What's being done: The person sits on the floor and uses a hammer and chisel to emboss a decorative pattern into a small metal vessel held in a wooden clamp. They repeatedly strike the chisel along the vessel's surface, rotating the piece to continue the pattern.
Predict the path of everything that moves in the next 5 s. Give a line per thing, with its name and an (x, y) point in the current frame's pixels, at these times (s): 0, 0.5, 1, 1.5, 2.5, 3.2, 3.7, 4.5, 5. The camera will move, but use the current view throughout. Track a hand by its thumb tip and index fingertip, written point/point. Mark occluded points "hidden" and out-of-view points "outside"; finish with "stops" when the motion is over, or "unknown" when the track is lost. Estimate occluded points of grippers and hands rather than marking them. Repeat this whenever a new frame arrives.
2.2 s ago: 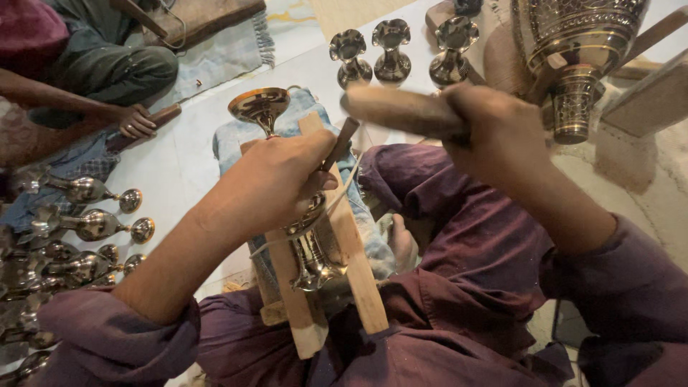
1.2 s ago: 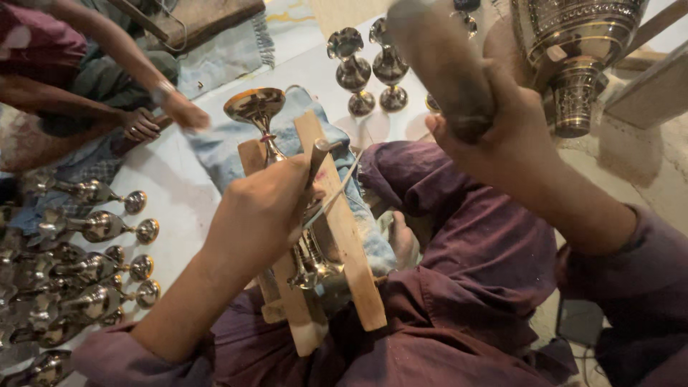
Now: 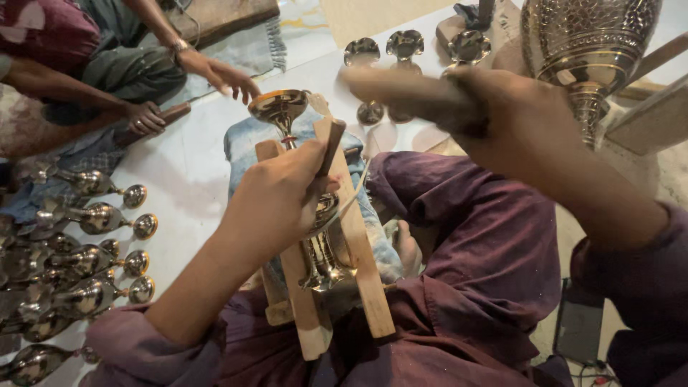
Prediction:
wooden paddle mallet: (417, 97) (404, 102) (429, 107) (482, 99) (401, 285) (401, 285) (401, 285) (401, 285) (412, 238)
metal chisel: (331, 151) (329, 154) (328, 162) (335, 184) (258, 187) (228, 200) (275, 187) (295, 197) (308, 169)
pale rectangular block: (654, 120) (654, 120) (654, 120) (654, 120) (667, 111) (627, 152) (510, 96) (207, 27) (128, 65)
left hand: (332, 182)/(317, 166) (334, 187)/(317, 170) (332, 190)/(326, 165) (333, 205)/(331, 179) (284, 206)/(266, 183) (261, 212)/(240, 197) (300, 207)/(284, 190) (319, 213)/(308, 198) (330, 192)/(312, 176)
right hand: (441, 130)/(449, 92) (439, 127)/(448, 89) (452, 126)/(461, 96) (452, 139)/(478, 97) (679, 97)/outside (634, 135)/(682, 96) (542, 106)/(580, 30) (280, 56)/(311, 47) (398, 204)/(408, 189)

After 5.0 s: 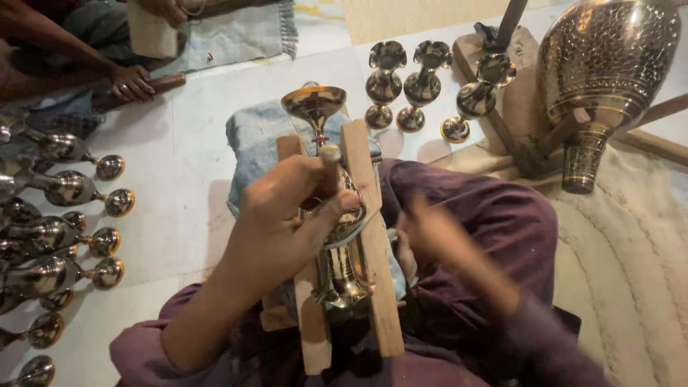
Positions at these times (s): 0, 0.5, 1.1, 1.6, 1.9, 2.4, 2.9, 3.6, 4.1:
wooden paddle mallet: (429, 257) (444, 212) (516, 127) (503, 132) (534, 164) (494, 115) (417, 148) (487, 95) (459, 89)
metal chisel: (331, 172) (372, 166) (379, 169) (367, 178) (374, 197) (369, 164) (354, 182) (343, 165) (353, 169)
left hand: (351, 200)/(334, 181) (361, 199)/(355, 172) (368, 204)/(358, 182) (362, 210)/(356, 188) (366, 218)/(364, 190) (358, 200)/(351, 178) (359, 206)/(351, 180) (354, 196)/(342, 166) (356, 204)/(353, 172)
right hand: (395, 213)/(405, 200) (441, 263)/(437, 225) (514, 155)/(536, 129) (529, 167)/(542, 130) (540, 162)/(563, 138) (507, 163)/(540, 120) (493, 151)/(525, 83) (528, 157)/(555, 99) (510, 131)/(526, 76)

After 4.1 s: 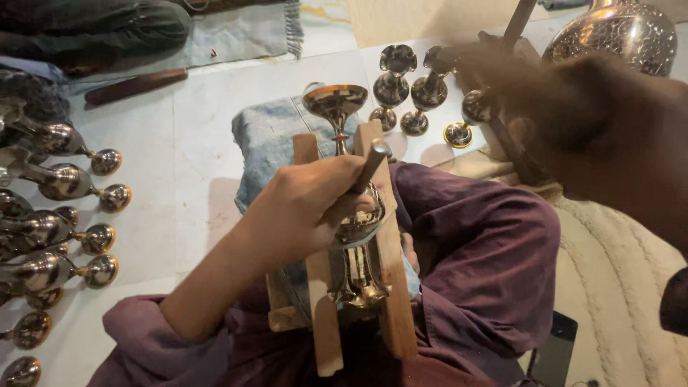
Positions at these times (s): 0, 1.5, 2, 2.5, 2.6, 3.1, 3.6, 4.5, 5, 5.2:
wooden paddle mallet: (516, 91) (452, 42) (370, 76) (381, 109) (390, 43) (381, 27) (350, 117) (373, 88) (275, 109) (275, 151)
metal chisel: (369, 170) (330, 165) (321, 189) (313, 187) (316, 175) (329, 173) (314, 199) (318, 184) (306, 206) (306, 213)
left hand: (370, 204)/(370, 173) (345, 198)/(333, 179) (342, 210)/(325, 201) (337, 199)/(326, 192) (335, 196)/(324, 183) (342, 201)/(327, 186) (334, 207)/(325, 205) (337, 201)/(320, 172) (333, 217)/(302, 198) (335, 217)/(323, 210)
right hand: (522, 137)/(540, 84) (506, 106)/(516, 49) (495, 114)/(487, 68) (482, 108)/(479, 71) (490, 99)/(493, 57) (490, 91)/(478, 61) (455, 110)/(439, 73) (468, 95)/(457, 53) (426, 103)/(400, 74) (426, 118)/(413, 92)

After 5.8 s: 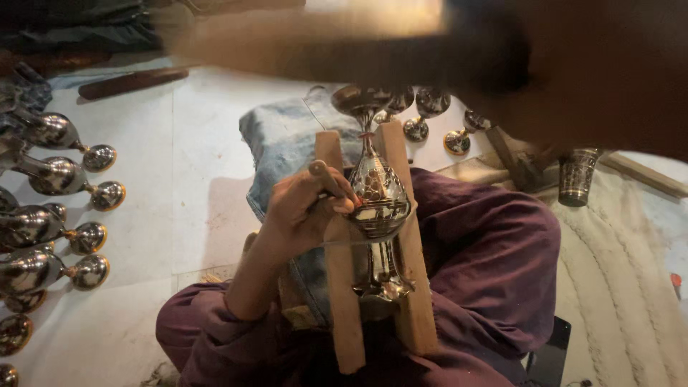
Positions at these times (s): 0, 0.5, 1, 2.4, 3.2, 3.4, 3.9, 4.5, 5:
wooden paddle mallet: (349, 45) (338, 114) (265, 173) (465, 136) (458, 167) (455, 163) (372, 132) (447, 146) (473, 158)
metal chisel: (332, 185) (315, 191) (299, 218) (376, 227) (380, 231) (365, 231) (343, 225) (402, 213) (403, 196)
left hand: (351, 202)/(341, 197) (330, 200)/(327, 192) (327, 215)/(313, 211) (379, 256)/(379, 226) (381, 261)/(381, 236) (378, 258)/(370, 242) (366, 246)/(355, 241) (400, 246)/(389, 234) (411, 243)/(388, 232)
right hand: (462, 105)/(457, 68) (416, 107)/(407, 56) (417, 108)/(397, 80) (514, 180)/(504, 141) (518, 178)/(513, 132) (515, 170)/(514, 130) (479, 138)/(446, 105) (516, 175)/(504, 140) (499, 201)/(498, 166)

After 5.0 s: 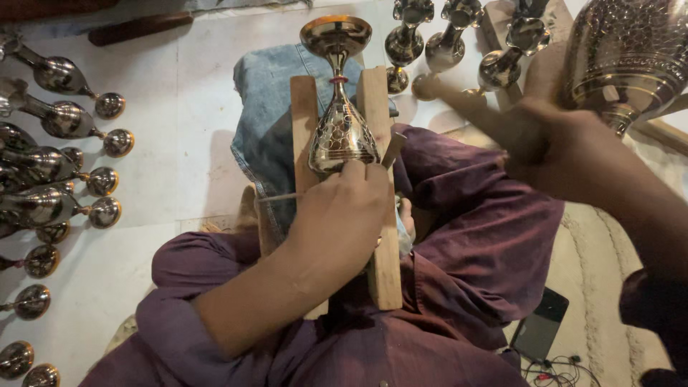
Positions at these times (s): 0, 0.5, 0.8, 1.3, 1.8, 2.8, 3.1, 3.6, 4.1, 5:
wooden paddle mallet: (482, 118) (494, 134) (474, 141) (459, 149) (470, 102) (441, 92) (375, 76) (448, 136) (494, 205) (428, 243)
metal chisel: (391, 154) (401, 163) (386, 162) (397, 167) (361, 171) (322, 188) (314, 182) (389, 178) (243, 67) (384, 2)
left hand: (396, 203)/(372, 191) (397, 204)/(376, 199) (363, 201)/(359, 194) (366, 207)/(368, 195) (362, 204)/(351, 178) (347, 206)/(331, 193) (346, 206)/(327, 197) (368, 211)/(371, 197) (288, 93)/(282, 80) (350, 39)/(352, 23)
right hand: (505, 167)/(508, 127) (487, 194)/(496, 145) (481, 190)/(495, 144) (480, 189)/(489, 138) (497, 152)/(501, 109) (498, 126)/(506, 81) (464, 97)/(460, 62) (513, 155)/(506, 117) (457, 255)/(462, 236) (419, 286)/(408, 244)

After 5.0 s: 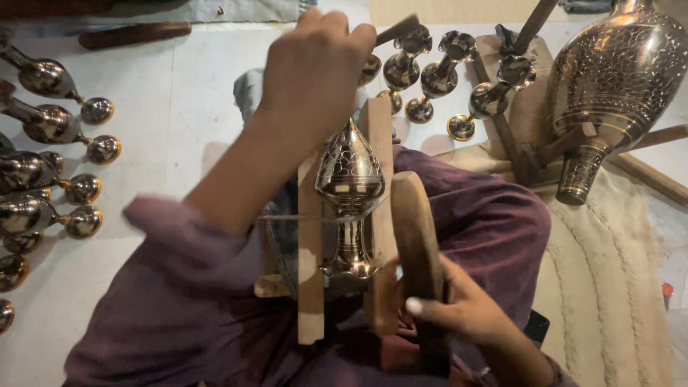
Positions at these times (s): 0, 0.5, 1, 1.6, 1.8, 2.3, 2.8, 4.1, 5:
wooden paddle mallet: (420, 263) (467, 184) (465, 162) (491, 127) (488, 121) (506, 105) (432, 113) (389, 106) (431, 135)
metal chisel: (389, 34) (403, 181) (399, 179) (370, 186) (369, 180) (373, 185) (351, 187) (318, 191) (362, 195)
left hand: (354, 65)/(358, 51) (363, 213)/(383, 185) (370, 215)/(374, 193) (364, 217)/(360, 191) (366, 215)/(362, 186) (368, 216)/(366, 181) (356, 214)/(347, 182) (343, 210)/(329, 198) (369, 229)/(354, 200)
right hand: (412, 306)/(401, 263) (469, 248)/(471, 191) (501, 201)/(505, 140) (509, 178)/(491, 118) (512, 177)/(499, 105) (510, 171)/(488, 121) (492, 151)/(459, 80) (460, 106)/(394, 76) (491, 165)/(462, 89)

